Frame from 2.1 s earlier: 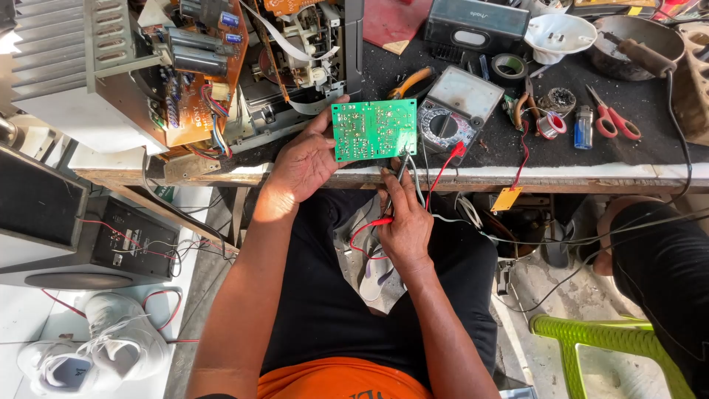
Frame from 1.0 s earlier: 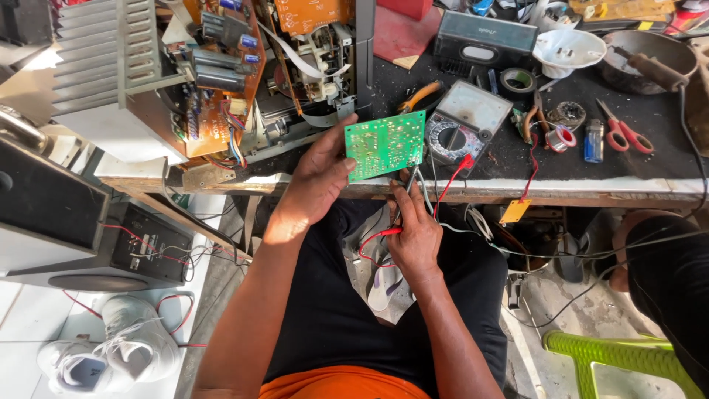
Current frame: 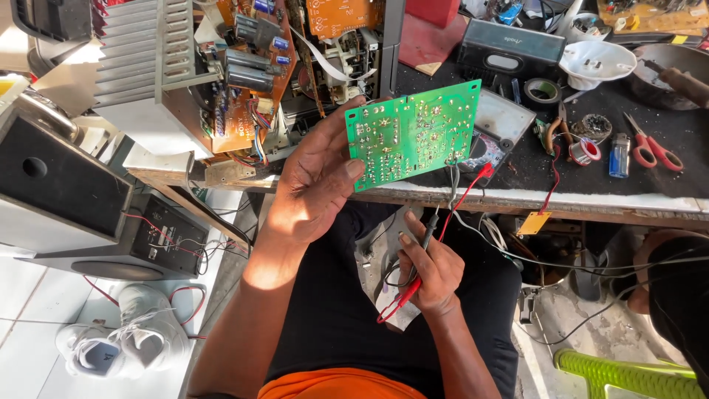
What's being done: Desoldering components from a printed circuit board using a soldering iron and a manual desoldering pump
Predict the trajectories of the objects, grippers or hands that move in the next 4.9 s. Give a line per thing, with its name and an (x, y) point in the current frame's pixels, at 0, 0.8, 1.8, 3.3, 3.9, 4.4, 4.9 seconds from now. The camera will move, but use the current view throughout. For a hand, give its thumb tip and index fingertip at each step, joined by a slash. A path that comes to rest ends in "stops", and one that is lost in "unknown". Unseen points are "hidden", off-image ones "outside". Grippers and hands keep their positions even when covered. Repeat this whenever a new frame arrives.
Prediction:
green printed circuit board: (412, 135) (444, 182) (440, 195) (445, 214) (436, 222) stops
black and red multimeter probes: (421, 257) (510, 242) (508, 263) (506, 288) stops
left hand: (357, 165)/(360, 103) (379, 186)/(398, 132) (385, 156)/(397, 170) (384, 184)/(390, 182) (376, 176)/(382, 192) (367, 180)/(381, 198) (366, 187)/(389, 199)
right hand: (403, 248)/(404, 238) (491, 230)/(502, 210) (475, 229)/(488, 237) (474, 248)/(480, 258) (470, 255)/(474, 255) (472, 253)/(485, 257) (471, 252)/(486, 260)

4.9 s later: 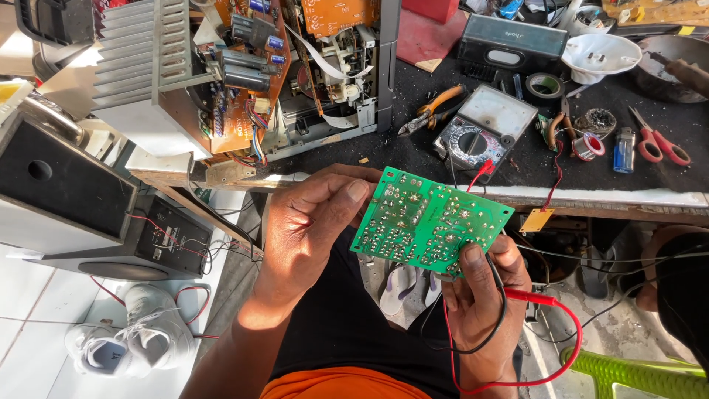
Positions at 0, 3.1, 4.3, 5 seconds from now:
green printed circuit board: (429, 225) (442, 226) (442, 232) (435, 233)
black and red multimeter probes: (503, 287) (523, 288) (525, 293) (516, 291)
left hand: (359, 187)/(383, 199) (373, 383)/(374, 395) (403, 285)/(393, 196) (394, 275)/(387, 202)
right hand: (469, 251)/(484, 258) (488, 251)/(480, 255) (488, 258)/(477, 259) (480, 258)/(472, 262)

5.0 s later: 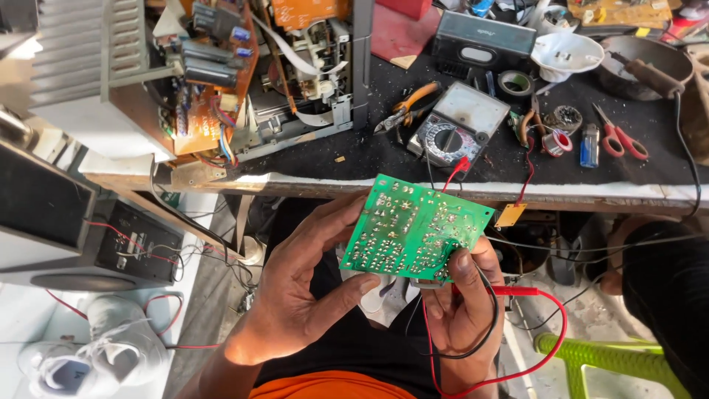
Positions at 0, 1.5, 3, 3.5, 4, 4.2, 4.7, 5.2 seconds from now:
green printed circuit board: (415, 232) (421, 235) (407, 181) (385, 156) (413, 175) (430, 186) (390, 208) (367, 213)
black and red multimeter probes: (495, 287) (503, 291) (481, 261) (444, 231) (484, 239) (508, 243) (485, 243) (463, 261)
right hand: (460, 255)/(452, 259) (466, 259)/(461, 252) (435, 227)/(448, 240) (407, 215)/(407, 204) (444, 206)/(446, 216) (471, 207)/(470, 209) (446, 210)/(437, 219) (426, 223)/(423, 232)

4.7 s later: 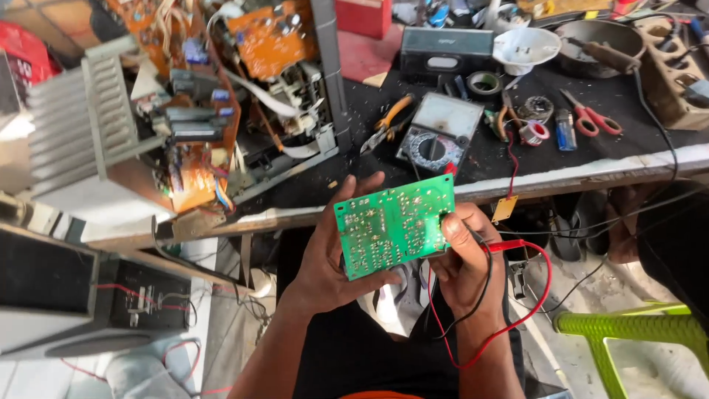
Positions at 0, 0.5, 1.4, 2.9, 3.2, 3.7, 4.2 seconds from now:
green printed circuit board: (395, 227) (375, 235) (333, 263) (367, 243) (377, 241) stops
black and red multimeter probes: (491, 244) (473, 265) (443, 282) (429, 319) (435, 316) (422, 310) (433, 321)
left hand: (394, 282)/(350, 180) (376, 282)/(328, 191) (352, 311)/(286, 219) (389, 284)/(331, 211) (398, 283)/(341, 213) (387, 284)/(339, 214) (393, 285)/(343, 218)
right hand: (448, 219)/(441, 228) (432, 235)/(430, 243) (401, 257)/(388, 258) (415, 308)/(403, 287) (411, 303)/(404, 288) (410, 306)/(394, 284) (416, 316)/(396, 291)

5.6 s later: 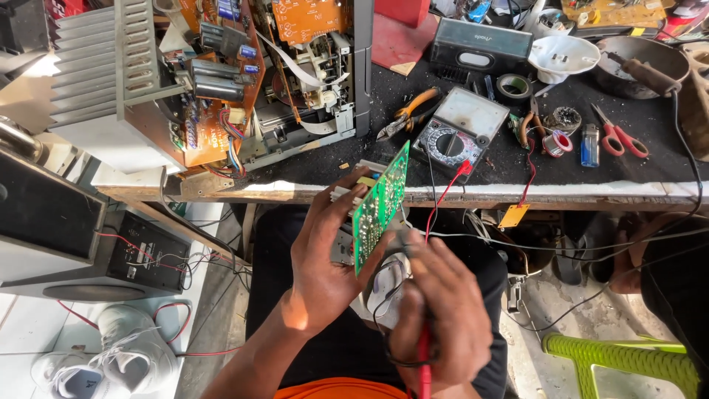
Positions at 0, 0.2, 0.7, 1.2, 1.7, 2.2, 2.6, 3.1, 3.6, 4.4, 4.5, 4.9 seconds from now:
green printed circuit board: (380, 207) (386, 211) (387, 225) (391, 230) (397, 230) (400, 232) (398, 234) (403, 238) (400, 239) (405, 243) (405, 243) (377, 261)
black and red multimeter probes: (421, 310) (447, 303) (436, 292) (444, 292) (449, 292) (440, 293) (440, 299) (441, 301) (436, 300) (452, 301) (451, 301) (464, 314)
left hand: (389, 233)/(361, 187) (400, 242)/(360, 186) (399, 265)/(365, 193) (398, 270)/(374, 195) (402, 274)/(383, 198) (405, 273)/(383, 195) (397, 281)/(372, 199) (399, 283)/(376, 200) (395, 285)/(377, 202) (404, 288)/(388, 205) (404, 289)/(388, 206) (356, 241)/(370, 215)
right hand: (417, 291)/(415, 268) (428, 291)/(430, 267) (419, 280)/(417, 261) (420, 274)/(419, 260) (425, 274)/(424, 259) (423, 273)/(423, 264) (420, 281)/(421, 269) (415, 281)/(415, 272) (414, 285)/(413, 271) (428, 284)/(427, 271) (428, 285)/(428, 271) (447, 305)/(431, 294)

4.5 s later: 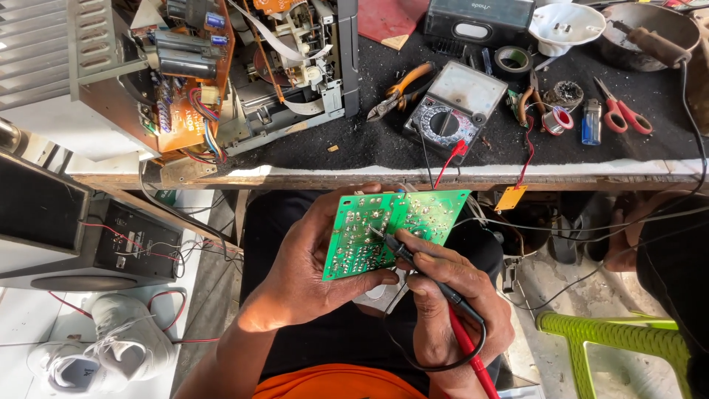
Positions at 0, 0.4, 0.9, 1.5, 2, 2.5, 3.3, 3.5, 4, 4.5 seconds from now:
green printed circuit board: (393, 233) (367, 251) (313, 228) (399, 246) (400, 243) (398, 236) (397, 231) (395, 227) (401, 236) (403, 240)
black and red multimeter probes: (443, 295) (456, 310) (466, 305) (476, 300) (465, 302) (457, 307) (456, 303) (462, 300) (468, 297) (460, 299)
left hand: (393, 281)/(374, 193) (344, 230)/(358, 202) (262, 175)/(291, 180) (403, 279)/(390, 214) (407, 285)/(384, 208) (406, 271)/(384, 207) (401, 259)/(382, 203) (397, 252)/(380, 204) (407, 280)/(376, 207) (405, 285)/(377, 207)
right hand: (418, 278)/(418, 263) (437, 302)/(421, 289) (496, 316)/(441, 271) (458, 289)/(449, 275) (447, 288)/(448, 277) (438, 296)/(439, 286) (433, 285)/(437, 282) (445, 281)/(445, 275) (454, 282)/(453, 272) (443, 284)/(443, 276)

